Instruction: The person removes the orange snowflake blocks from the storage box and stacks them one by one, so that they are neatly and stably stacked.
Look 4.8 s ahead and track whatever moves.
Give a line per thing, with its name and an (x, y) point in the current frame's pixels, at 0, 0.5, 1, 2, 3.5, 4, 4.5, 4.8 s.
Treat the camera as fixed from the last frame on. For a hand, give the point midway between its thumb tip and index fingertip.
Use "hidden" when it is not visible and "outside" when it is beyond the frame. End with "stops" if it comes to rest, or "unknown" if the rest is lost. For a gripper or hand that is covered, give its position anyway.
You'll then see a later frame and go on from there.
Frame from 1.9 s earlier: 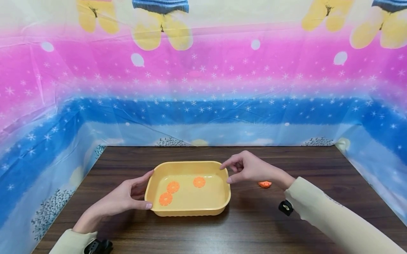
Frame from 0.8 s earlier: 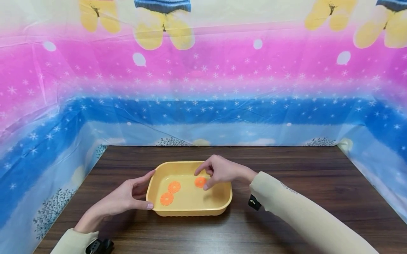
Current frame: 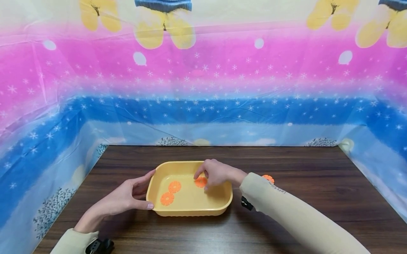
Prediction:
orange snowflake block: (201, 182) (201, 182) (195, 189) (191, 193) (192, 191) (192, 189) (196, 182) (203, 177)
right hand: (196, 182) (196, 181) (189, 189) (189, 190) (189, 188) (189, 186) (193, 179) (201, 175)

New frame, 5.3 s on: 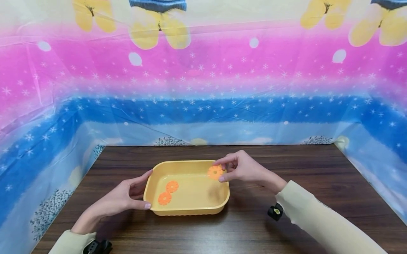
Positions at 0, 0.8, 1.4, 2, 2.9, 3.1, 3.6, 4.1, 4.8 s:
orange snowflake block: (216, 172) (246, 170) (264, 174) (264, 177) stops
right hand: (212, 170) (241, 168) (258, 172) (259, 174) (259, 175) (259, 175) (259, 175) (260, 174) (247, 168)

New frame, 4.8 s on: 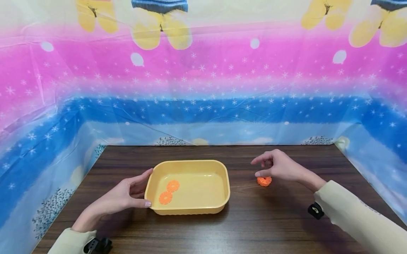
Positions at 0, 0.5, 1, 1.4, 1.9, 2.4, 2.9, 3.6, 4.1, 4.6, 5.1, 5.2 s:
right hand: (248, 168) (225, 166) (199, 168) (179, 175) (170, 180) (171, 183) (168, 186) (168, 188) (168, 189) (166, 183) (170, 179) (172, 178)

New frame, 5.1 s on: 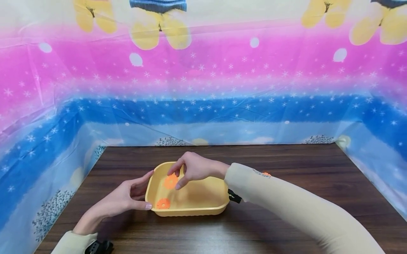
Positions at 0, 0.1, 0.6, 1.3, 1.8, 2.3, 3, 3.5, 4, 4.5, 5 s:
orange snowflake block: (171, 182) (174, 181) (190, 180) (213, 177) (228, 175) (243, 174) (259, 175) (266, 175) stops
right hand: (170, 179) (173, 179) (187, 177) (209, 175) (224, 173) (239, 172) (254, 172) (261, 172) stops

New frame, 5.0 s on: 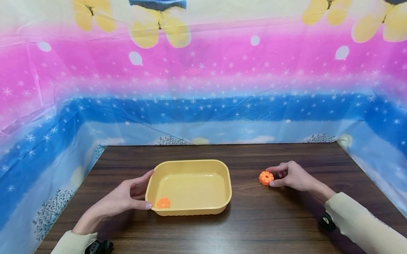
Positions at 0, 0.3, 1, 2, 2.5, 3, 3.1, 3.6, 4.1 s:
right hand: (261, 174) (261, 174) (261, 175) (238, 164) (197, 172) (175, 181) (173, 182) (165, 189) (161, 199)

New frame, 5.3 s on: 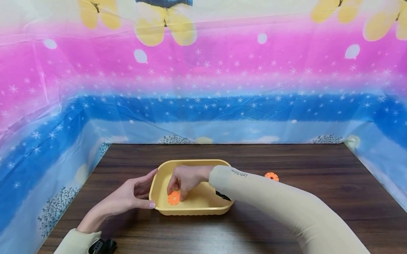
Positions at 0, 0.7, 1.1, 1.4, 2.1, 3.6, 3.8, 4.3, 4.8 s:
orange snowflake block: (174, 198) (175, 193) (174, 191) (171, 188) (172, 183) (218, 171) (228, 170) (252, 170) (267, 175)
right hand: (173, 194) (173, 190) (172, 189) (170, 185) (171, 180) (215, 168) (224, 167) (247, 168) (263, 171)

